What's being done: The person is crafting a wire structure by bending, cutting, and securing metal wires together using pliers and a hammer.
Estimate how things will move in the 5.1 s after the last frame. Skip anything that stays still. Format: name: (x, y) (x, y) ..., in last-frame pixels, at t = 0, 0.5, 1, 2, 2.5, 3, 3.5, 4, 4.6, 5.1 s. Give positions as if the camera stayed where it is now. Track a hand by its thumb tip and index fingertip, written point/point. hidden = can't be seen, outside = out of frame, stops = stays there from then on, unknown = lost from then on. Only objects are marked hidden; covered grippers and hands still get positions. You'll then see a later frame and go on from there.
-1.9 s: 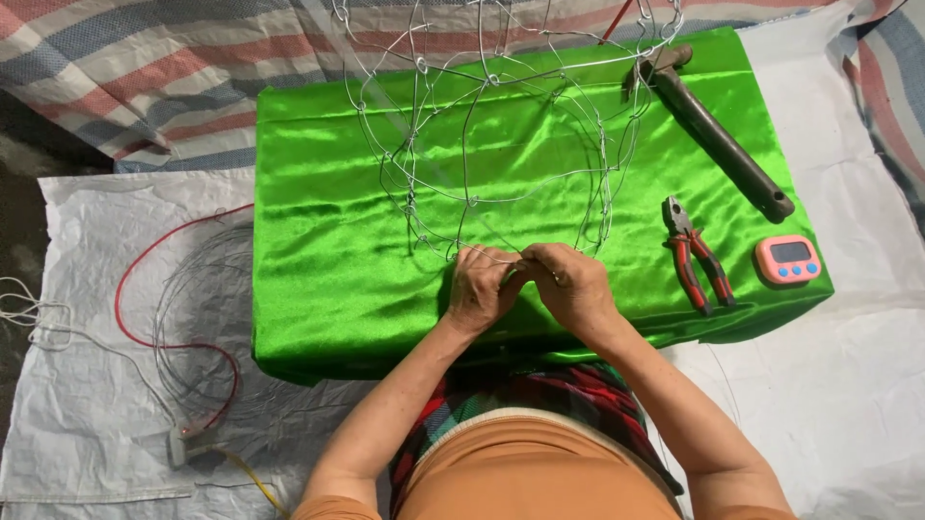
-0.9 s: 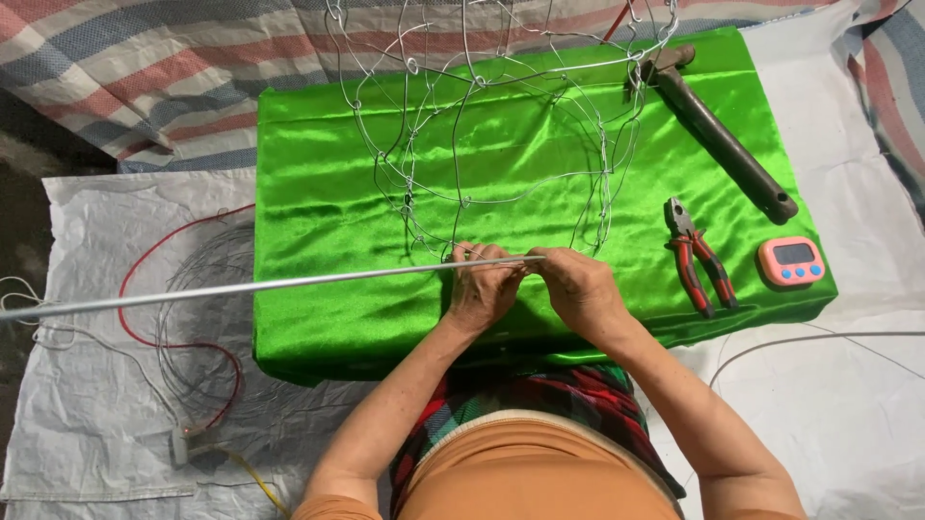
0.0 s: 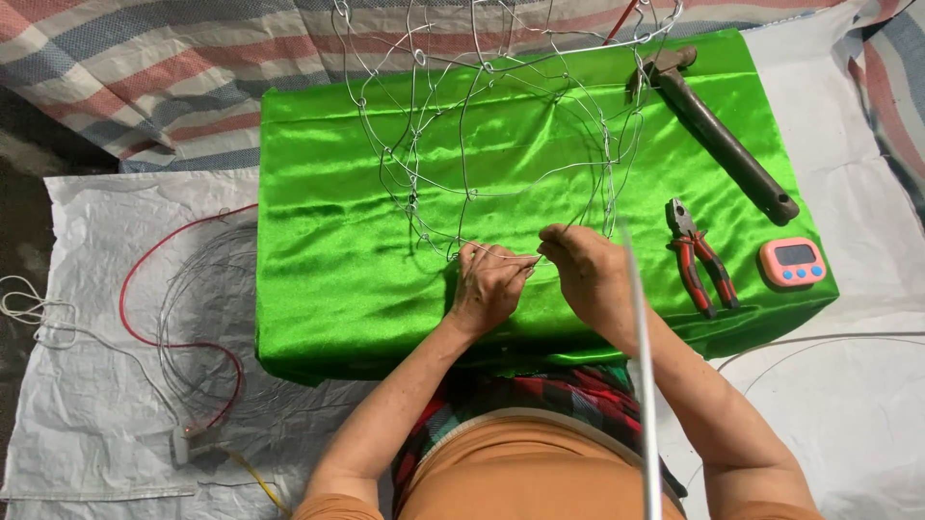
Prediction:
cylindrical wire mesh frame: (509, 121) (502, 121) (499, 117) (496, 111) (489, 112) (518, 123) (518, 123) (514, 122) stops
long silver wire strand: (639, 311) (608, 310) (546, 345) (599, 351) (571, 344) (369, 361) (335, 360) (331, 357) (276, 249) (266, 336)
left hand: (532, 269)/(535, 262) (533, 270)/(536, 259) (530, 263)/(527, 260) (530, 257)/(539, 246) (529, 267)/(538, 254) (532, 269)/(539, 265) (522, 267)/(522, 262) (520, 267)/(520, 262) (518, 262)/(518, 260) (519, 266)/(510, 261)
right hand: (543, 246)/(541, 239) (541, 245)/(531, 239) (535, 253)/(531, 249) (533, 265)/(521, 274) (542, 249)/(538, 291) (545, 256)/(544, 294) (568, 275)/(561, 269) (550, 282)/(533, 266) (531, 282)/(524, 259) (522, 282)/(524, 257)

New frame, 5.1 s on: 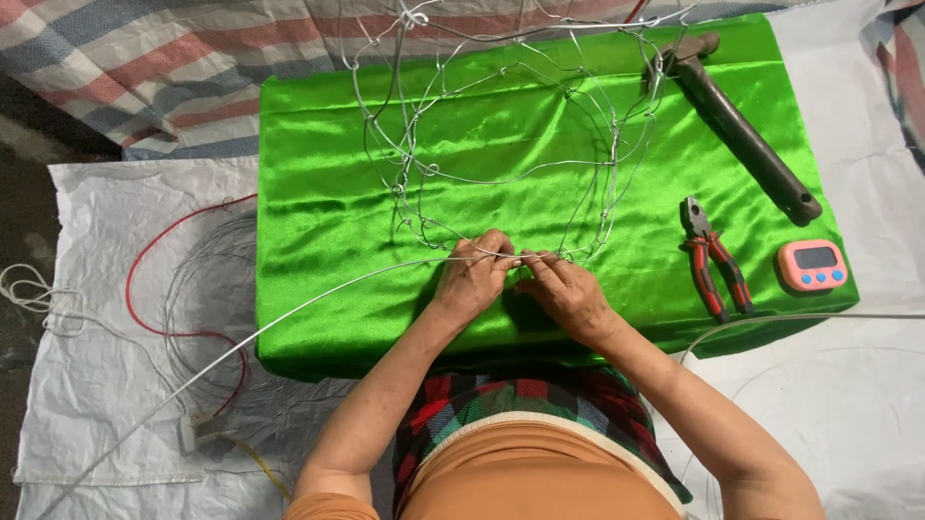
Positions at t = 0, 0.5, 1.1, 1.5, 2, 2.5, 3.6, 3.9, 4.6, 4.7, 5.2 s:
long silver wire strand: (260, 332) (262, 297) (268, 335) (379, 342) (372, 348) (341, 344) (283, 339) (269, 366) (267, 350) (268, 339) (311, 349)
right hand: (521, 279)/(523, 254) (519, 287)/(514, 247) (522, 278)/(512, 261) (520, 268)/(521, 264) (542, 275)/(517, 267) (530, 273)/(511, 262) (512, 271)/(509, 246) (511, 271)/(507, 246) (508, 282)/(507, 266) (507, 282)/(505, 268) (516, 281)/(509, 267)

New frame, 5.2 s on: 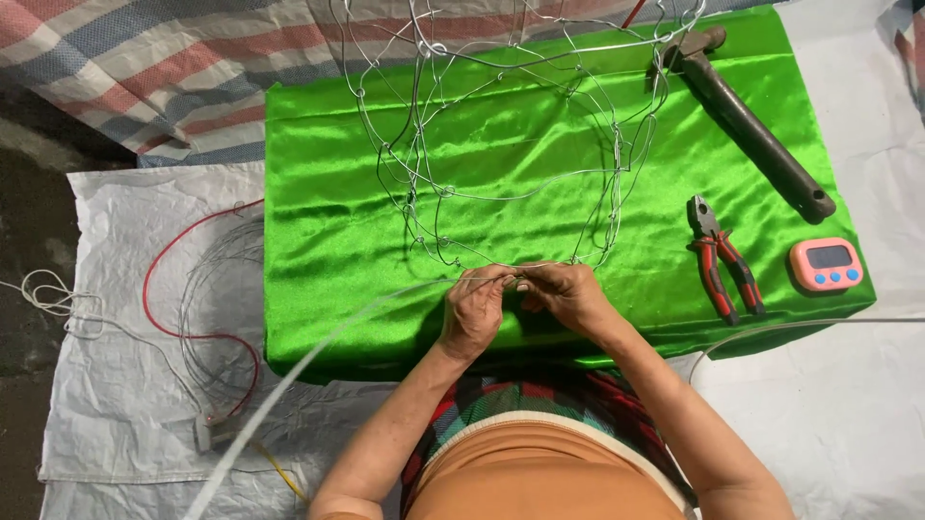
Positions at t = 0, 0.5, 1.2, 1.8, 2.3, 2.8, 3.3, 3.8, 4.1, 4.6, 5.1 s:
cylindrical wire mesh frame: (515, 127) (547, 100) (518, 126) (521, 132) (521, 132) (515, 133) (510, 139) (516, 143) stops
long silver wire strand: (318, 350) (406, 336) (391, 369) (347, 373) (260, 256) (263, 310) (300, 345) (274, 344) (260, 274) (253, 273) (256, 249)
left hand: (514, 273)/(517, 269) (526, 277)/(529, 274) (509, 283)/(516, 278) (502, 286)/(524, 285) (514, 280)/(531, 276) (491, 280)/(519, 279) (470, 283)/(497, 284) (469, 281)/(495, 283) (469, 284)/(493, 290) (468, 285)/(492, 285) (460, 284)/(486, 284)
right hand: (522, 283)/(516, 269) (559, 282)/(552, 268) (528, 291)/(521, 296) (523, 299)/(517, 282) (510, 301)/(522, 301) (514, 294)/(515, 285) (511, 304)/(506, 290) (511, 301)/(504, 287) (512, 302)/(503, 291) (500, 309)/(507, 306) (504, 306)/(502, 303)

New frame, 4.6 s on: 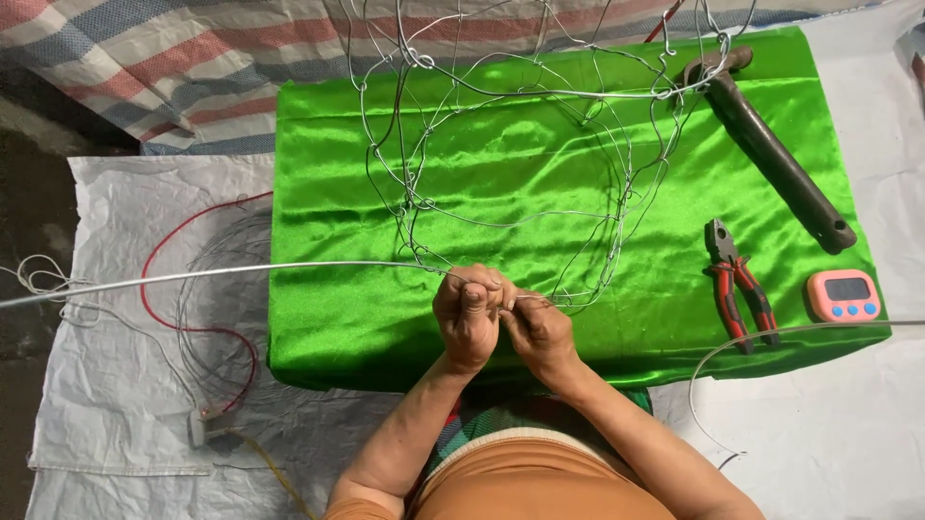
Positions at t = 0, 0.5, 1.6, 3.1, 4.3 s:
long silver wire strand: (253, 267) (256, 243) (299, 376) (349, 392) (325, 361)
left hand: (472, 287)/(497, 287) (465, 285)/(491, 286) (494, 303)/(507, 291) (506, 300)/(504, 305) (513, 299)/(513, 297)
right hand: (501, 311)/(509, 308) (506, 308)/(504, 305) (507, 303)/(501, 298) (508, 293)/(500, 293) (526, 290)/(521, 281)

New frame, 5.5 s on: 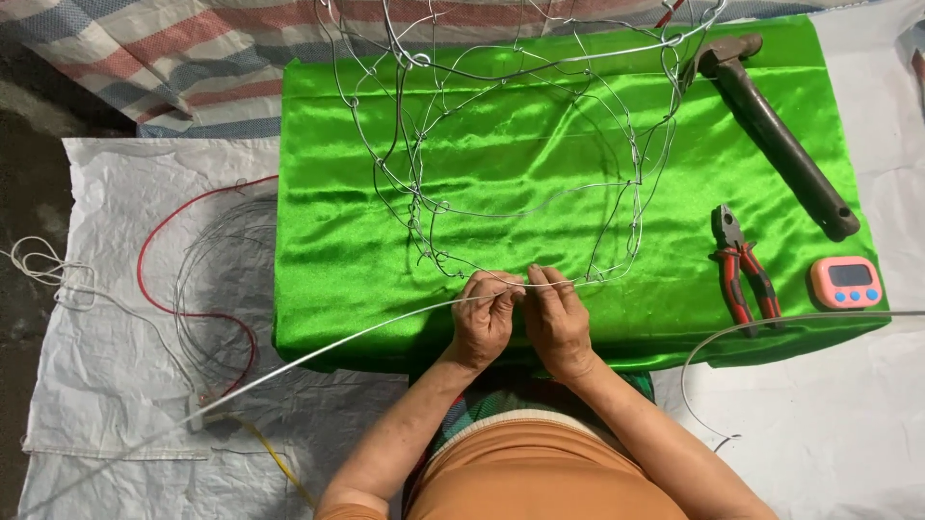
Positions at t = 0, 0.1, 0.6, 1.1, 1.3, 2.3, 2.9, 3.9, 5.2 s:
cylindrical wire mesh frame: (517, 136) (516, 137) (516, 137) (530, 139) (541, 148) (535, 142) (534, 141) (544, 141) (541, 121)
long silver wire strand: (267, 377) (261, 366) (262, 367) (257, 286) (300, 352) (275, 318) (366, 358) (288, 314) (274, 317)
right hand: (522, 291)/(529, 269) (521, 292)/(530, 269) (520, 292)/(524, 269) (509, 296)/(517, 284) (518, 296)/(522, 298) (524, 294)/(541, 276) (529, 290)/(527, 276) (532, 292)/(538, 269) (527, 274)/(503, 272)

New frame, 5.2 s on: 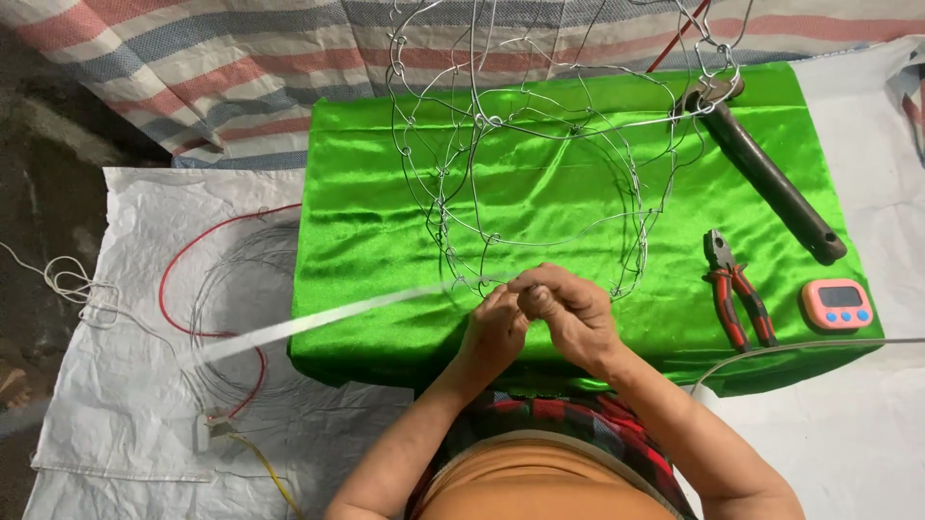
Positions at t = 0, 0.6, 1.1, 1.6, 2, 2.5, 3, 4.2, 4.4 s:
long silver wire strand: (296, 326) (267, 345) (295, 363) (276, 259) (306, 356) (421, 382) (298, 367) (283, 310) (283, 317)
right hand: (534, 289)/(511, 289) (550, 291)/(524, 278) (540, 306)/(538, 278) (537, 314)/(543, 298) (533, 307)/(542, 288) stops

